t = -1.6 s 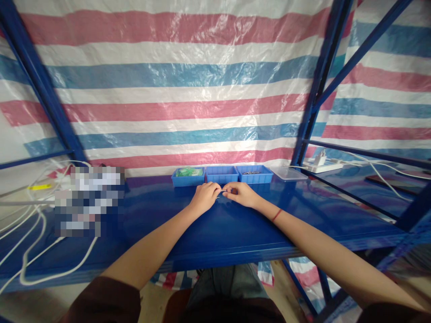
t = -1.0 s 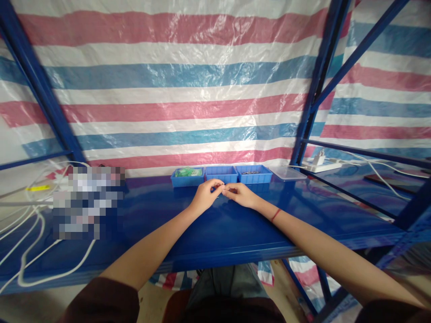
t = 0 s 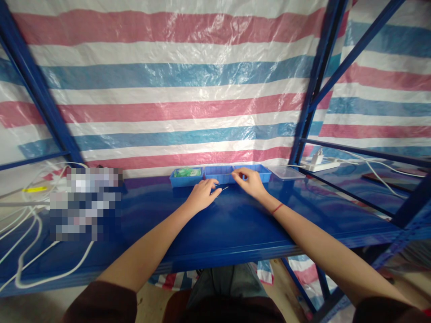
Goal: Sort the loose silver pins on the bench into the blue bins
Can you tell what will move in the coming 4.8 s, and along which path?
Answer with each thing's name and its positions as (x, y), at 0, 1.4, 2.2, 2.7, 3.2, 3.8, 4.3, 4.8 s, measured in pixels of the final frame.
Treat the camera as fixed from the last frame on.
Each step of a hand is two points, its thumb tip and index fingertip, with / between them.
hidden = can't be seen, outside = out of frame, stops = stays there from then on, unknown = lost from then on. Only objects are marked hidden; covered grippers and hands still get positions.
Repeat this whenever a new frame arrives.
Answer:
silver pin: hidden (221, 184) (227, 173) hidden hidden hidden hidden hidden
silver pin: hidden hidden (224, 189) (224, 189) (224, 190) (221, 185) (222, 183) (251, 165)
right hand: (235, 174)/(233, 176) (223, 188)/(220, 184) (234, 174)/(232, 175) (234, 181)/(229, 179) (225, 189)/(225, 191) (221, 185)/(222, 186) (224, 184)/(223, 184) (250, 167)/(249, 172)

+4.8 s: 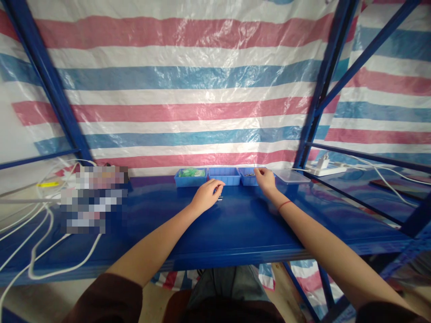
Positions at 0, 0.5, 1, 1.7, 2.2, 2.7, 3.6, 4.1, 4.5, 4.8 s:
silver pin: hidden hidden (225, 195) (226, 187) (232, 178) hidden hidden hidden hidden hidden
left hand: (222, 187)/(226, 186) (215, 186)/(220, 185) (225, 199)/(223, 193) (224, 187)/(224, 188) (224, 191)/(221, 186) (225, 200)/(218, 186) (224, 200)/(221, 191) (225, 200)/(227, 194) (227, 192)/(227, 191) (226, 188)/(226, 189)
right hand: (254, 169)/(253, 173) (220, 201)/(216, 194) (230, 194)/(229, 196) (226, 190)/(225, 192) (235, 178)/(234, 180) (235, 182)/(232, 179) (230, 193)/(226, 195) (231, 193)/(227, 196) (227, 184)/(229, 185) (225, 190)/(226, 193)

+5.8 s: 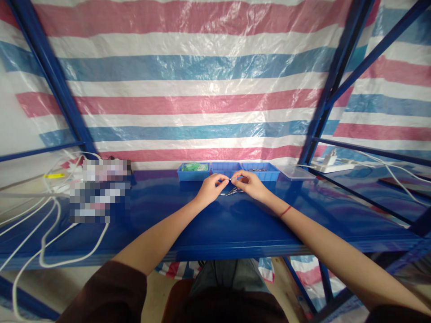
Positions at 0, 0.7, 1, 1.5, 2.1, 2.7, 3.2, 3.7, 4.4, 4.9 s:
silver pin: hidden hidden hidden (229, 193) (230, 183) (230, 181) hidden hidden hidden hidden
silver pin: hidden hidden hidden hidden hidden (233, 193) (233, 193) (231, 190) (230, 182) (231, 180)
left hand: (228, 181)/(230, 181) (230, 194)/(230, 196) (227, 191)/(227, 195) (227, 191)/(228, 194) (229, 183)/(229, 184) (228, 182)/(229, 184) (234, 199)/(234, 193) (230, 193)/(230, 189) (230, 183)/(229, 183) (228, 181)/(228, 181)
right hand: (232, 181)/(233, 181) (250, 171)/(251, 169) (231, 196)/(229, 195) (231, 194)/(230, 196) (230, 187)/(228, 190) (232, 180)/(232, 182) (258, 165)/(259, 162) (234, 189)/(231, 191) (230, 186)/(226, 186) (231, 183)/(232, 182)

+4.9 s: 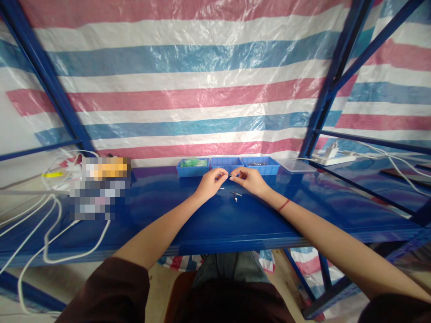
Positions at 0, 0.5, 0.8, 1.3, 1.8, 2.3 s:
silver pin: (230, 175) (248, 156) hidden hidden hidden hidden
left hand: (227, 176)/(228, 176) (225, 179)/(226, 179) (239, 199)/(240, 191) (231, 189)/(233, 190) (225, 188)/(229, 186) (224, 188)/(224, 189)
right hand: (230, 178)/(232, 177) (248, 159)/(249, 161) (249, 160)/(250, 158) (234, 181)/(228, 181) (229, 188)/(230, 192) (228, 189)/(226, 190)

